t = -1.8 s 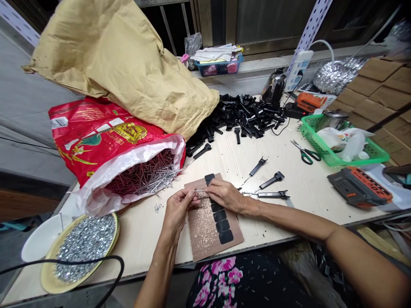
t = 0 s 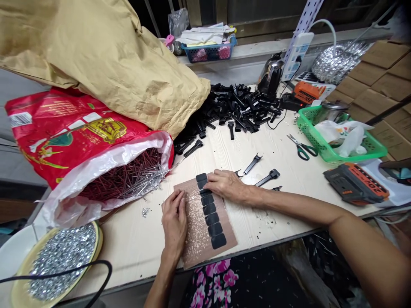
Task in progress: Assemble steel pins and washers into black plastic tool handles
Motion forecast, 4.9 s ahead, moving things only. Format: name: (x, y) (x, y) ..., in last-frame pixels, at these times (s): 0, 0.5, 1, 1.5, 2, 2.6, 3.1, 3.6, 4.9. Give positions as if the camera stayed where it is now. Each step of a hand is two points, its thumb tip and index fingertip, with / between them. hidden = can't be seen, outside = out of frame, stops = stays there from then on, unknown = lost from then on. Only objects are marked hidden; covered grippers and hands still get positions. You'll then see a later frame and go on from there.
black plastic handle with steel pin: (225, 181) (217, 181) (204, 175) (205, 175) (204, 177) (200, 179) (224, 182) (232, 186) (223, 196)
left hand: (185, 201)/(186, 191) (183, 214)/(183, 202) (181, 216)/(182, 203) (181, 217)/(181, 203) (181, 217)/(180, 203) (180, 217)/(180, 203) (179, 215)/(178, 203) (192, 204)/(197, 201) (191, 200)/(189, 193)
right hand: (209, 188)/(208, 189) (201, 194)/(205, 196) (195, 190)/(201, 194) (192, 190)/(197, 193) (193, 191)/(199, 194) (190, 195)/(193, 196) (213, 185)/(210, 184) (220, 187)/(214, 185) (207, 198)/(201, 196)

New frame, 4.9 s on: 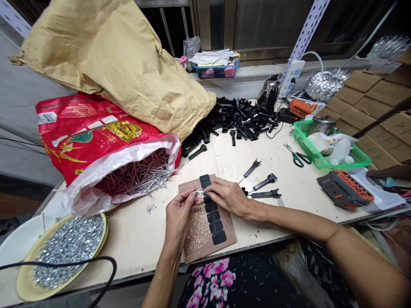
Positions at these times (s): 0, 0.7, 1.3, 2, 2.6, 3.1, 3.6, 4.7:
black plastic handle with steel pin: (225, 192) (227, 191) (226, 186) (225, 187) (221, 189) (224, 190) (220, 189) (231, 175)
left hand: (196, 194)/(194, 189) (198, 194)/(198, 195) (198, 195)/(198, 198) (199, 194)/(197, 200) (196, 192)/(197, 197) (197, 189)/(196, 196) (197, 188)/(197, 192) (190, 189)/(193, 186)
right hand: (210, 193)/(205, 192) (208, 194)/(209, 194) (208, 192)/(209, 195) (207, 192)/(208, 194) (203, 192)/(208, 198) (205, 190)/(206, 194) (203, 190)/(206, 194) (213, 180)/(213, 180)

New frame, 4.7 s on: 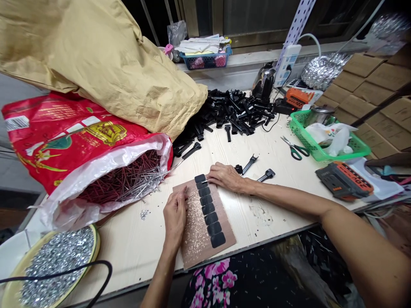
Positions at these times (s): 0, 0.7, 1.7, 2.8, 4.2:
black plastic handle with steel pin: (227, 175) (231, 174) (229, 182) (218, 187) (217, 187)
left hand: (183, 193)/(188, 188) (202, 184)/(203, 179) (198, 183)/(196, 180) (187, 188)/(187, 186) (192, 187)/(193, 183)
right hand: (208, 181)/(209, 181) (211, 178)/(211, 178) (208, 184)/(206, 183) (198, 189)/(199, 188) (201, 186)/(201, 189)

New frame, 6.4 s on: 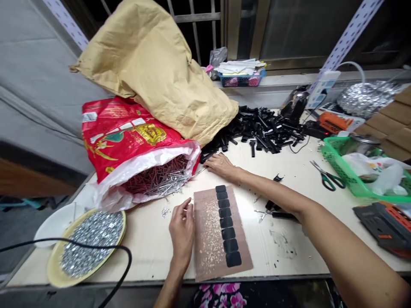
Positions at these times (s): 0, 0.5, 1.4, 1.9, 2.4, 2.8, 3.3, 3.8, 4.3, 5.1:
black plastic handle with steel pin: (214, 161) (232, 173) (198, 213) (199, 213) (208, 212) (215, 209) (225, 203) (224, 202) (230, 200) (233, 200)
left hand: (185, 209)/(185, 202) (161, 218)/(164, 212) (163, 217)/(161, 216) (165, 217)/(166, 209) (178, 212)/(179, 210) (186, 209)/(186, 207) (197, 204)/(195, 203) (200, 199)/(198, 199) (203, 198)/(200, 199) (206, 198)/(203, 200)
right hand: (208, 168)/(207, 167) (221, 175)/(218, 174) (178, 215)/(177, 213) (180, 214)/(179, 212) (190, 211)/(192, 213) (196, 209)/(199, 210) (204, 204)/(205, 203) (207, 201)/(210, 205) (210, 201)/(211, 204) (212, 199)/(214, 201)

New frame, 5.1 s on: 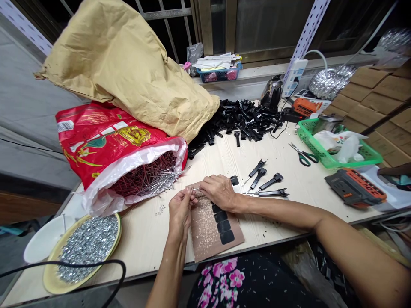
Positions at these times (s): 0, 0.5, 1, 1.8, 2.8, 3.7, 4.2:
black plastic handle with steel pin: (220, 187) (221, 186) (221, 187) (225, 186) (237, 184) (241, 196) (247, 200)
left hand: (195, 188)/(193, 191) (197, 187)/(194, 190) (197, 187)/(195, 190) (188, 182)/(199, 185) (195, 192)/(197, 187) stops
right hand: (201, 189)/(204, 190) (202, 188)/(205, 191) (201, 189)/(206, 189) (208, 185)/(209, 185) (223, 194)/(226, 195) (226, 206)/(229, 209) (230, 214)/(231, 212)

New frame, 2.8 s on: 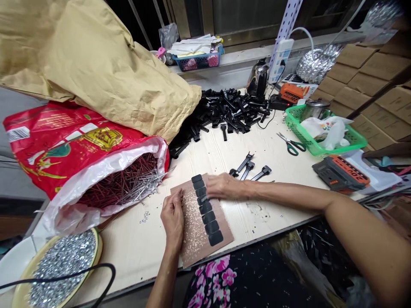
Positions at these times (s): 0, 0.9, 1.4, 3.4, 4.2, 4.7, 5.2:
black plastic handle with steel pin: (223, 184) (228, 196) (234, 199) hidden hidden hidden hidden
black plastic handle: hidden hidden hidden hidden (211, 149) (209, 149) (218, 143)
black plastic handle: hidden hidden hidden hidden (225, 119) (216, 144) (220, 139)
black plastic handle: hidden hidden hidden hidden hidden (224, 122) (222, 134)
left hand: (178, 197)/(182, 191) (177, 196)/(182, 190) (177, 197)/(183, 191) (193, 184)/(192, 179) (216, 139)/(219, 142) (217, 145)/(215, 141) (223, 144)/(219, 135)
right hand: (208, 196)/(212, 196) (212, 208)/(217, 210) (217, 217)/(219, 214) (235, 129)/(237, 132) (226, 120)/(224, 113) (222, 124)/(222, 124) (224, 139)/(227, 142)

